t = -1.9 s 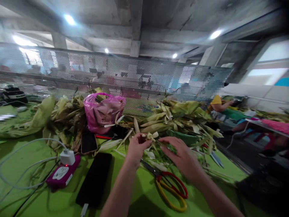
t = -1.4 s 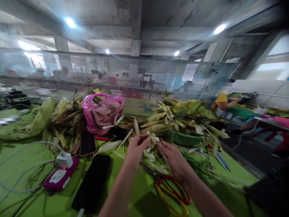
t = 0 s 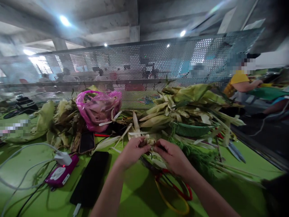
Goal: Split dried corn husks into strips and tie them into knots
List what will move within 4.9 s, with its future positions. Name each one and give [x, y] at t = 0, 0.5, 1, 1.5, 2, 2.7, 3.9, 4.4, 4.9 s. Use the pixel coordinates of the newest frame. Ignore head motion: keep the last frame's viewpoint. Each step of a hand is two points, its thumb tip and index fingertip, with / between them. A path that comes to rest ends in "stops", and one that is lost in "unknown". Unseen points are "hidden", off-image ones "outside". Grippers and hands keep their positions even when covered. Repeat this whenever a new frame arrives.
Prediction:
knotted corn husk strips: [150, 143] [143, 137] [144, 138] [149, 144] [139, 137] [140, 137] [137, 135] stops
left hand: [155, 147]/[155, 147] [147, 136]/[144, 136] [153, 143]/[149, 136] [151, 151]/[152, 144] [148, 139]/[143, 137] [150, 140]/[144, 137] [144, 139]/[141, 133] [144, 136]/[141, 135] [144, 135]/[141, 135]
right hand: [153, 147]/[156, 153] [155, 146]/[156, 147] [155, 146]/[155, 143] [157, 146]/[158, 150] [152, 149]/[154, 150] [154, 147]/[154, 148] [152, 151]/[151, 150] [149, 149]/[153, 153] [151, 148]/[155, 149]

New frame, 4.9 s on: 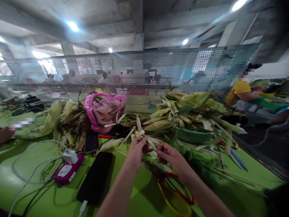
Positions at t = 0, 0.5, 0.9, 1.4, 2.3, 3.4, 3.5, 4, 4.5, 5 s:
knotted corn husk strips: [141, 136] [141, 136] [140, 136] [141, 135] [152, 145] [153, 151] [154, 150] [151, 142] [152, 142] [159, 150]
left hand: [148, 138]/[145, 137] [147, 137]/[145, 138] [147, 138]/[145, 138] [147, 137]/[146, 137] [156, 143]/[152, 147] unknown
right hand: [155, 149]/[158, 151] [156, 149]/[159, 152] [154, 153]/[156, 156] [156, 154]/[157, 156] [157, 152]/[156, 153] [158, 150]/[160, 155] [160, 148]/[159, 149] [156, 151]/[155, 151] [156, 152]/[157, 156] [158, 149]/[157, 145]

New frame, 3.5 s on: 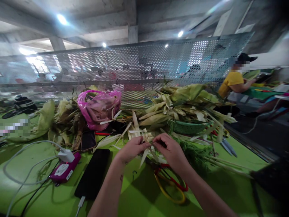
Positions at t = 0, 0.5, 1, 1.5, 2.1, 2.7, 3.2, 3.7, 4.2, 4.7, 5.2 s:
knotted corn husk strips: [149, 143] [146, 136] [147, 136] [154, 143] [157, 141] [156, 138] [155, 140] [152, 140] [147, 137] [143, 134] [145, 134]
scissors with red and yellow handles: [161, 171] [161, 171] [161, 171] [161, 171] [161, 171] [161, 171] [161, 171] [161, 171] [164, 176] [172, 163] [181, 150]
left hand: [153, 144]/[150, 146] [150, 136]/[148, 139] [151, 136]/[151, 137] [160, 151]/[156, 150] [154, 147]/[155, 148] [158, 142]/[155, 138] [156, 139]/[154, 135] [152, 138]/[149, 130] [145, 134]/[141, 129] [142, 133]/[139, 128] [144, 135]/[142, 129]
right hand: [155, 141]/[155, 142] [151, 145]/[150, 145] [151, 145]/[153, 149] [153, 142]/[153, 138] [159, 138]/[160, 137] [159, 137]/[157, 135] [160, 137]/[158, 135] [161, 141]/[161, 141] [182, 192]/[166, 175] unknown

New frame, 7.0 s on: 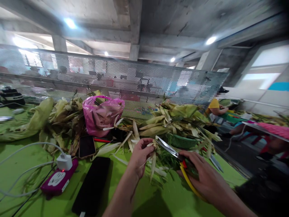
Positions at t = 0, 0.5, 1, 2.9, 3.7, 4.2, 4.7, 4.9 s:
knotted corn husk strips: [154, 146] [154, 144] [156, 148] [157, 146] [161, 152] [161, 153] [159, 149] [155, 148]
scissors with red and yellow handles: [182, 160] [183, 162] [180, 159] [178, 180] stops
left hand: [157, 146]/[153, 142] [156, 145]/[151, 140] [160, 147]/[155, 142] [156, 147]/[153, 141] [161, 149]/[159, 153] [164, 150]/[160, 154] [162, 149]/[155, 149] [157, 146]/[152, 146]
right hand: [180, 169]/[178, 154] [183, 169]/[180, 154] [181, 166]/[177, 152] [179, 168]/[173, 163] [165, 153]/[165, 157] [165, 154]/[165, 157] [166, 150]/[163, 150] [158, 158]/[158, 159]

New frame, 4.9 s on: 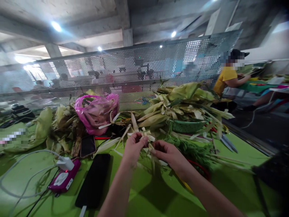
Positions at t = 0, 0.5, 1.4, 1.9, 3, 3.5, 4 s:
knotted corn husk strips: [148, 139] [149, 139] [153, 143] [153, 141] [154, 141] stops
left hand: [149, 136]/[145, 137] [150, 137]/[147, 139] [151, 138]/[149, 144] [148, 135]/[149, 139] [150, 135]/[152, 138] [156, 140]/[153, 140] [155, 145]/[157, 145]
right hand: [151, 149]/[153, 150] [155, 144]/[153, 139] [154, 147]/[154, 146] [154, 146]/[154, 145] [156, 143]/[157, 139] [156, 142]/[157, 139] [154, 140]/[157, 143]

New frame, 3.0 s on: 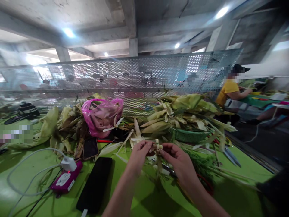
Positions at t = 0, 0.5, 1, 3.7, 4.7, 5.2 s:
wide pale corn husk: [137, 129] [137, 129] [137, 129] [139, 129] [151, 125] [158, 130]
left hand: [155, 142]/[156, 145] [160, 148]/[156, 147] [159, 153]/[160, 153] [161, 155]/[164, 146] [147, 145]/[149, 139] [160, 147]/[157, 147]
right hand: [160, 150]/[160, 146] [160, 150]/[161, 147] [158, 147]/[160, 150] [140, 132]/[141, 131] [150, 137]/[152, 133] [158, 140]/[161, 144]

